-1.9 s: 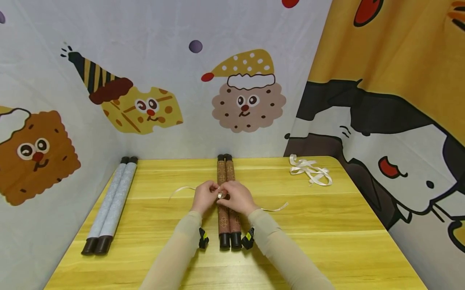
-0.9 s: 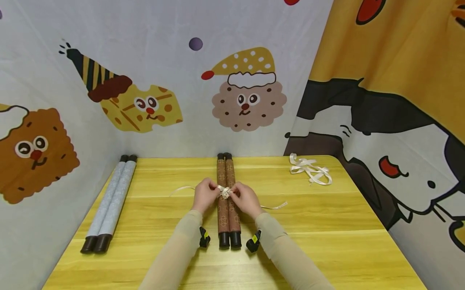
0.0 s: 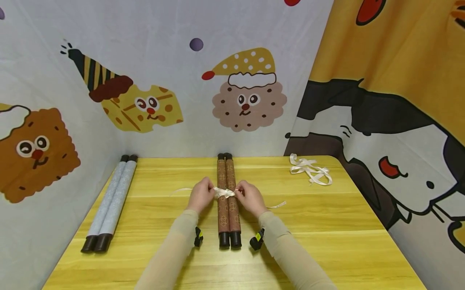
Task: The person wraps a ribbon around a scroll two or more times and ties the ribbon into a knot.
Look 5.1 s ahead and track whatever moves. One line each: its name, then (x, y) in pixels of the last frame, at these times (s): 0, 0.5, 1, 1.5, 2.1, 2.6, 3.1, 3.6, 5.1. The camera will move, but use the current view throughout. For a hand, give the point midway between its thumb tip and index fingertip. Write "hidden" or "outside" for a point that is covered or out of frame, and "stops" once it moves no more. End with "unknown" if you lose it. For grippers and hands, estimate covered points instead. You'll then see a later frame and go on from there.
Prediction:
brown patterned scroll: (228, 200) (228, 200) (228, 200) (228, 200) (228, 200) (228, 200) (228, 200) (227, 199) (259, 195)
cream ribbon: (225, 193) (223, 193) (223, 193) (223, 194) (223, 194) (223, 194) (220, 194) (220, 194) (250, 197)
left hand: (213, 190) (207, 191) (203, 192) (199, 192) (198, 194) (198, 194) (198, 189) (195, 181) (189, 194)
right hand: (237, 192) (241, 193) (246, 193) (246, 193) (248, 194) (249, 194) (242, 184) (226, 190) (262, 192)

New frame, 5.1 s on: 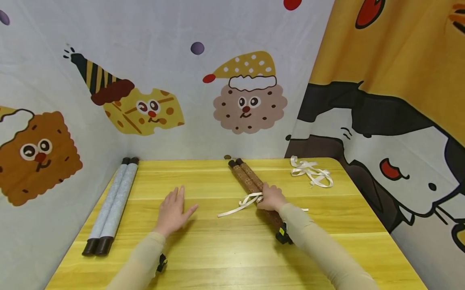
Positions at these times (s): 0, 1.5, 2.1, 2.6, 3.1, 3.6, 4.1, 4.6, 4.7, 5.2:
brown patterned scroll: (260, 197) (281, 189) (251, 194) (237, 200) (212, 197) (174, 200) (153, 201) (146, 203) stops
cream ribbon: (251, 199) (273, 189) (245, 192) (237, 200) (214, 197) (177, 199) (158, 202) (151, 209) (149, 210) (151, 216)
left hand: (190, 196) (183, 186) (236, 185) (236, 184) (215, 183) (179, 187) (153, 189) unknown
right hand: (263, 195) (281, 188) (252, 191) (238, 197) (241, 193) (269, 191) (285, 190) (298, 185) (300, 183) (307, 177)

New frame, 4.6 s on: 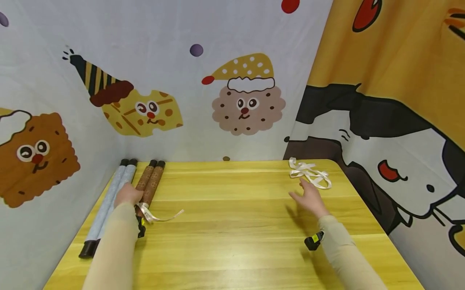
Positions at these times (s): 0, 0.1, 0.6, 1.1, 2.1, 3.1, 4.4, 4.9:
cream ribbon: (310, 173) (310, 173) (310, 173) (308, 172) (308, 174) (306, 173) (297, 193) (297, 194)
right hand: (297, 186) (298, 185) (305, 178) (318, 180) (312, 191) (321, 153) (245, 185) (240, 188)

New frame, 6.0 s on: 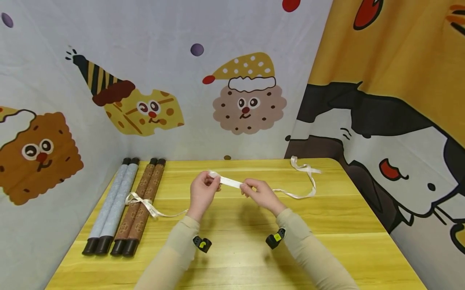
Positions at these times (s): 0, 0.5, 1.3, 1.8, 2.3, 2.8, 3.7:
cream ribbon: (287, 193) (260, 189) (255, 191) stops
left hand: (220, 178) (202, 177) (187, 180) (182, 183) (179, 182) (177, 183) (172, 191)
right hand: (243, 190) (265, 190) (282, 196) (283, 194) (284, 196) (286, 195) (291, 194)

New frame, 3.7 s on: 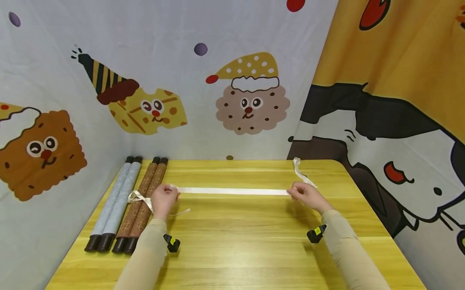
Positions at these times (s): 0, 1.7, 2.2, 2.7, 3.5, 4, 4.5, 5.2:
light blue scroll: (118, 201) hidden (121, 193) (129, 184) (177, 182) (201, 191) (217, 196) (227, 198)
cream ribbon: (254, 192) (256, 204) stops
right hand: (293, 195) (282, 204) stops

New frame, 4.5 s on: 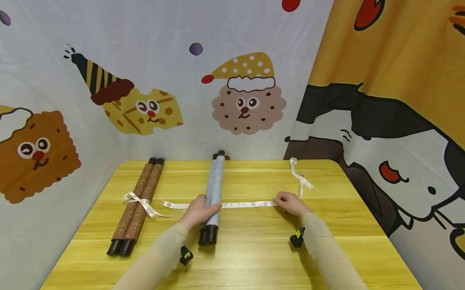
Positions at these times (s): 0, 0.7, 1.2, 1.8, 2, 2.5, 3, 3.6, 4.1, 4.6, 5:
light blue scroll: (214, 197) (223, 199) (230, 200) stops
cream ribbon: (254, 204) (253, 204) (252, 204) (252, 204) (252, 204) (252, 204) (252, 204) (252, 203) (251, 204) (250, 204) (245, 203)
left hand: (214, 203) (226, 205) (233, 205) (234, 205) (225, 201) (185, 197) (173, 204) (171, 200) (168, 195) (163, 190) (146, 184)
right hand: (279, 203) (279, 203) (278, 203) (278, 203) (279, 203) (279, 203) (278, 203) (278, 203) (278, 202) (279, 202) (288, 198)

